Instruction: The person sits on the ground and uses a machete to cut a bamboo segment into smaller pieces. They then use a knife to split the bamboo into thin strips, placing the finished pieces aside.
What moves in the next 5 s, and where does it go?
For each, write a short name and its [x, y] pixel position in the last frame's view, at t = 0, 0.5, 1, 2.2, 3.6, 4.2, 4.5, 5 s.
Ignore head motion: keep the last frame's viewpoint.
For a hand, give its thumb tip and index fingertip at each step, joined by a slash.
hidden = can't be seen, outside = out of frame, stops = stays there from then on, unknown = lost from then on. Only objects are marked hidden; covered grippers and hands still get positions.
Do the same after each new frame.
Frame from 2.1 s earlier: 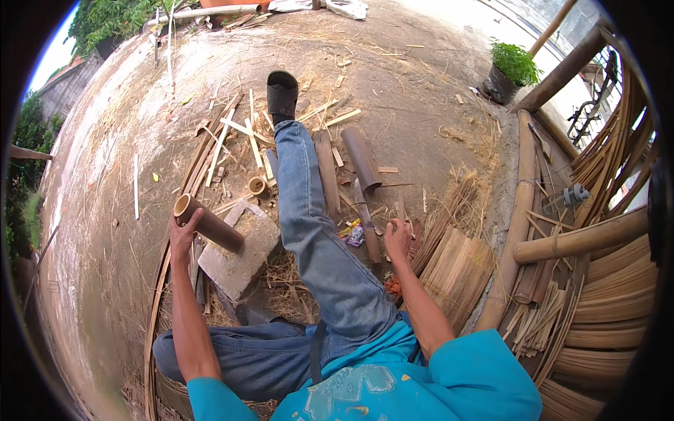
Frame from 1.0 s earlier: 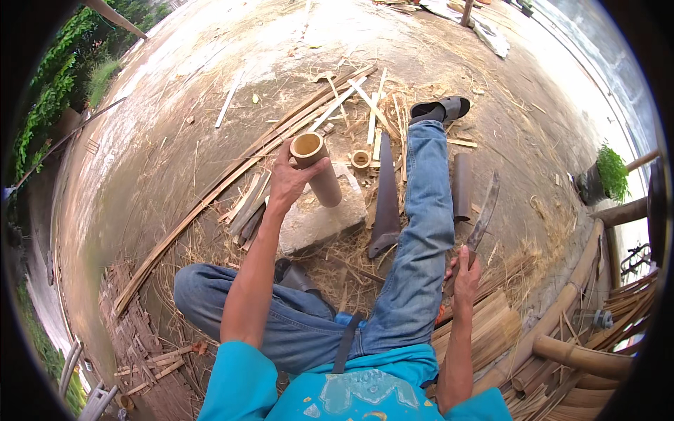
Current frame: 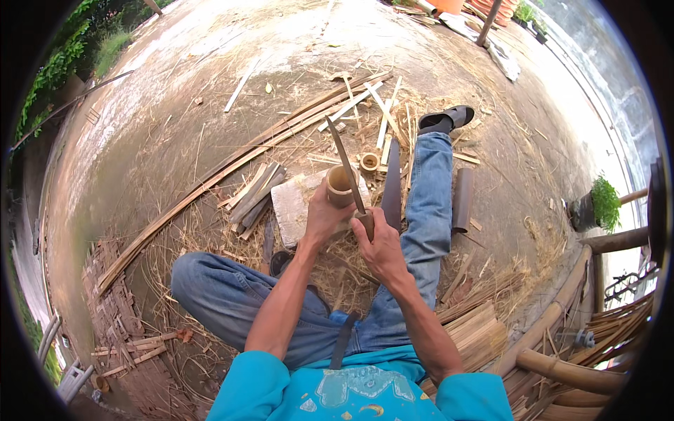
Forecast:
machete with wooden handle: [352, 177] [416, 141] [354, 172] [390, 150] [358, 173] [358, 173] [357, 171] [353, 167]
brown bamboo segment: [339, 186] [345, 184] [348, 183] [358, 202] [351, 184] stops
left hand: [355, 205]/[342, 179] [355, 202]/[344, 177] [359, 205]/[350, 175] [368, 224]/[359, 186] [363, 204]/[356, 174] [366, 205]/[358, 172] [367, 205]/[359, 174] [361, 201]/[349, 169]
right hand: [354, 221]/[365, 211] [364, 212]/[377, 199] [360, 212]/[372, 204] [376, 186]/[381, 187] [363, 217]/[369, 189] [363, 217]/[369, 189] [363, 216]/[374, 182] [362, 209]/[383, 171]

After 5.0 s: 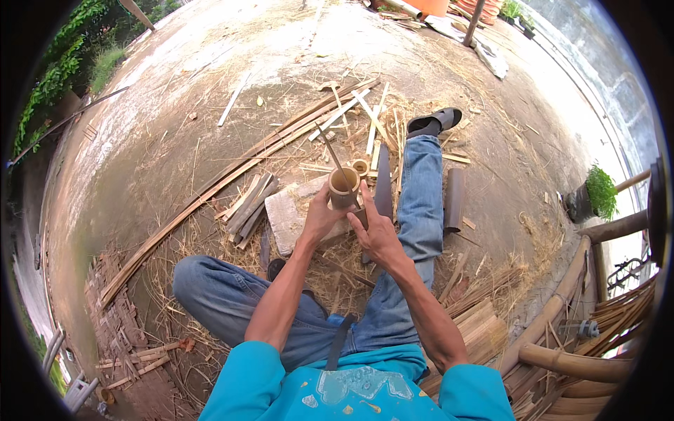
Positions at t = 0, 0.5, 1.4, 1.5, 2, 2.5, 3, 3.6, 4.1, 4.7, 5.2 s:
machete with wooden handle: [342, 174] [333, 171] [366, 179] [352, 176] [333, 181] [331, 181] [331, 182] [326, 189] [333, 179] [334, 176] [351, 210]
brown bamboo segment: [343, 188] [337, 184] [320, 199] [325, 197] [327, 200] [327, 201] [327, 202] [326, 205] [328, 199] [325, 204] [314, 204]
left hand: [353, 206]/[341, 176] [346, 206]/[333, 175] [342, 205]/[315, 196] [346, 203]/[320, 194] [347, 205]/[325, 197] [339, 207]/[325, 196] [339, 204]/[325, 196] [339, 210]/[326, 199] [334, 218]/[324, 195] [326, 209]/[328, 198] [320, 206]/[316, 201]
right hand: [352, 213]/[371, 176] [345, 213]/[359, 176] [356, 208]/[361, 187] [347, 221]/[352, 196] [334, 221]/[340, 193] [333, 221]/[341, 187] [333, 222]/[347, 188] [334, 230]/[347, 192] [337, 219]/[352, 181] [360, 204]/[362, 170] [351, 235]/[360, 216]

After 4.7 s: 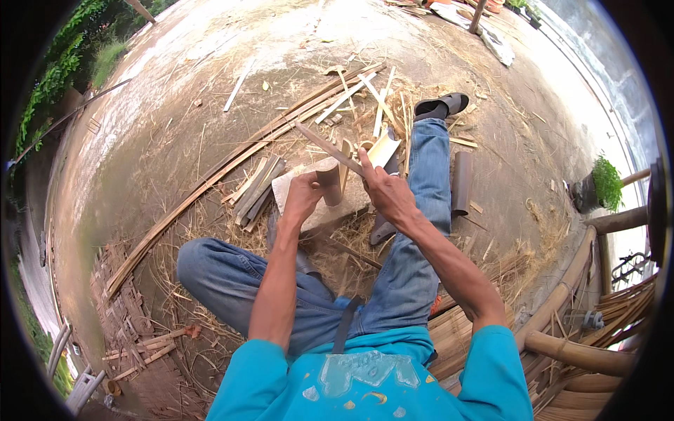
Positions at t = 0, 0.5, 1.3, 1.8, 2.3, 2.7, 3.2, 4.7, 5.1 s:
machete with wooden handle: [339, 156] [356, 191] [333, 172] [333, 172] [334, 169] [343, 157] [340, 167] [390, 189] [384, 192]
brown bamboo segment: [330, 184] [320, 184] [328, 189] [327, 189] [330, 189] [335, 174] [335, 192] [340, 177] [294, 177]
thin bamboo strip: hidden hidden hidden hidden hidden hidden hidden [354, 168] [301, 161]
left hand: [332, 189]/[333, 178] [325, 186]/[321, 182] [336, 187]/[337, 185] [336, 188]/[337, 185] [338, 189]/[339, 182] [339, 187]/[337, 176] [329, 217]/[309, 190] [341, 199]/[330, 190] [294, 192]/[295, 192]
right hand: [365, 184]/[367, 149] [357, 216]/[365, 197] [339, 197]/[338, 175] [339, 195]/[336, 175] [341, 197]/[350, 173] [353, 191]/[358, 161] [351, 190]/[356, 159] [371, 191]/[376, 200] [366, 196]/[373, 196]

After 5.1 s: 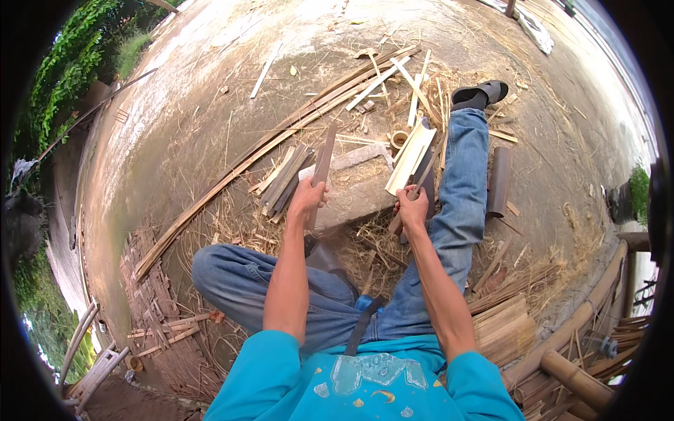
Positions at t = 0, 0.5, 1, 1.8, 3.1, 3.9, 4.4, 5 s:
machete with wooden handle: [418, 186] [418, 197] [397, 205] [371, 159] [376, 166] [376, 166] [423, 174] [397, 191]
brown bamboo segment: [322, 168] [300, 167] [282, 170] stops
curved bamboo slat: [406, 162] [395, 176] [362, 197] [365, 187] [372, 192] [365, 197] [381, 178] [356, 182]
thin bamboo strip: [329, 153] [313, 172] [288, 205] stops
thin bamboo strip: hidden hidden hidden hidden hidden hidden [405, 167] [412, 187]
left hand: [323, 183]/[324, 183] [297, 169]/[283, 165] [344, 167]/[354, 159] [373, 180]/[377, 174] [377, 190]/[375, 175] [362, 216]/[344, 188] [378, 187]/[376, 186] [351, 167]/[361, 178]
right hand: [398, 190]/[406, 190] [395, 211]/[402, 212] [387, 235]/[386, 230] [379, 186]/[375, 167] [389, 197]/[398, 169] [392, 196]/[399, 167] [418, 189]/[435, 161] [400, 188]/[410, 196]

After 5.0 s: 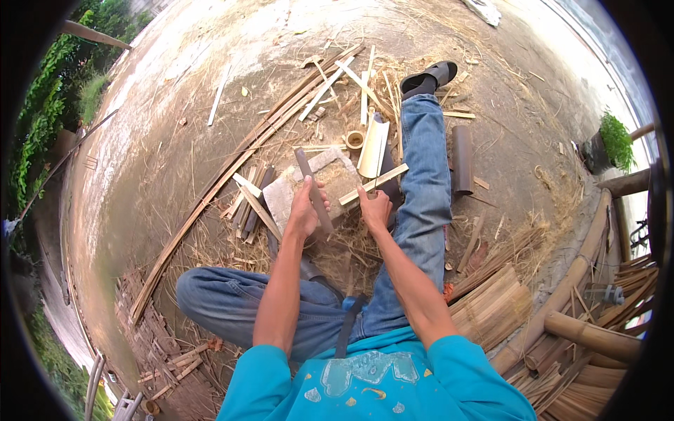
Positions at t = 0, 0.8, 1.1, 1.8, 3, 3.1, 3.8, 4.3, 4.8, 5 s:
machete with wooden handle: [360, 192] [363, 172] [402, 175] [398, 178] [321, 176] [317, 178] [314, 181] [307, 178] [325, 206] [324, 198]
half-round bamboo piece: [374, 147] [374, 147] [374, 147] [366, 161] [313, 188] [311, 189] [311, 189] [308, 194] [314, 217] [316, 205]
curved bamboo slat: [314, 192] [264, 202] [247, 203] [229, 243] stops
thin bamboo strip: [374, 184] [361, 153] hidden hidden hidden hidden hidden hidden hidden hidden
left hand: [309, 178]/[321, 186] [289, 190]/[287, 189] [262, 198]/[235, 197] [313, 186]/[315, 184] [331, 194]/[327, 185] [329, 193]/[327, 185] [327, 192]/[327, 185] [316, 195]/[293, 171] [341, 141]/[340, 115] [336, 127]/[338, 112]
right hand: [362, 188]/[374, 193] [345, 203]/[348, 204] [383, 184]/[385, 190] [379, 187]/[382, 185] [334, 207]/[327, 197] [330, 204]/[323, 189] [328, 204]/[323, 185] [322, 204]/[322, 190] [318, 204]/[329, 213] [321, 214]/[327, 195]

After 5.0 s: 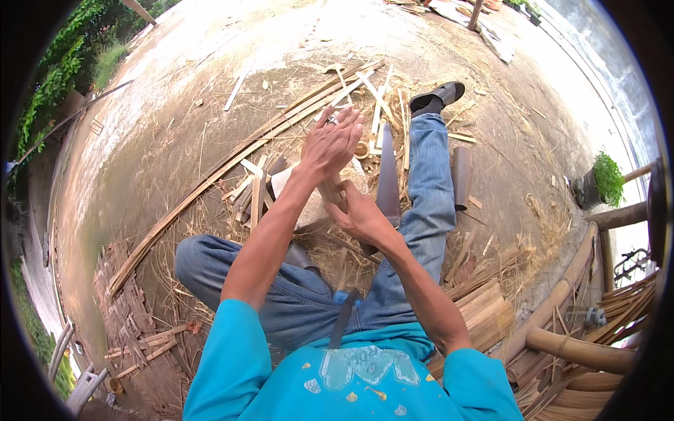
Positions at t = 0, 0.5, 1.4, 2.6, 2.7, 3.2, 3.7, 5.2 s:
machete with wooden handle: [337, 189] [340, 191] [344, 221] [330, 164] [331, 164] [327, 162] [334, 184] [386, 191]
half-round bamboo piece: [331, 193] [332, 186] [336, 185] [329, 184] [329, 184] [326, 180] [336, 193] [333, 169]
wide pale bamboo slat: hidden hidden [321, 191] [325, 140] stops
left hand: [359, 126]/[361, 116] [352, 91]/[364, 86] [354, 156]/[337, 154] [329, 175]/[332, 168] [331, 175]/[333, 167] [306, 160]/[307, 143] [361, 115]/[360, 103] [338, 184]/[330, 190]
right hand: [332, 203]/[339, 188] [336, 206]/[345, 177] [345, 246]/[356, 222] [339, 181]/[330, 174] [339, 181]/[330, 173] [336, 182]/[337, 170] [337, 202]/[345, 174] [372, 196]/[373, 201]

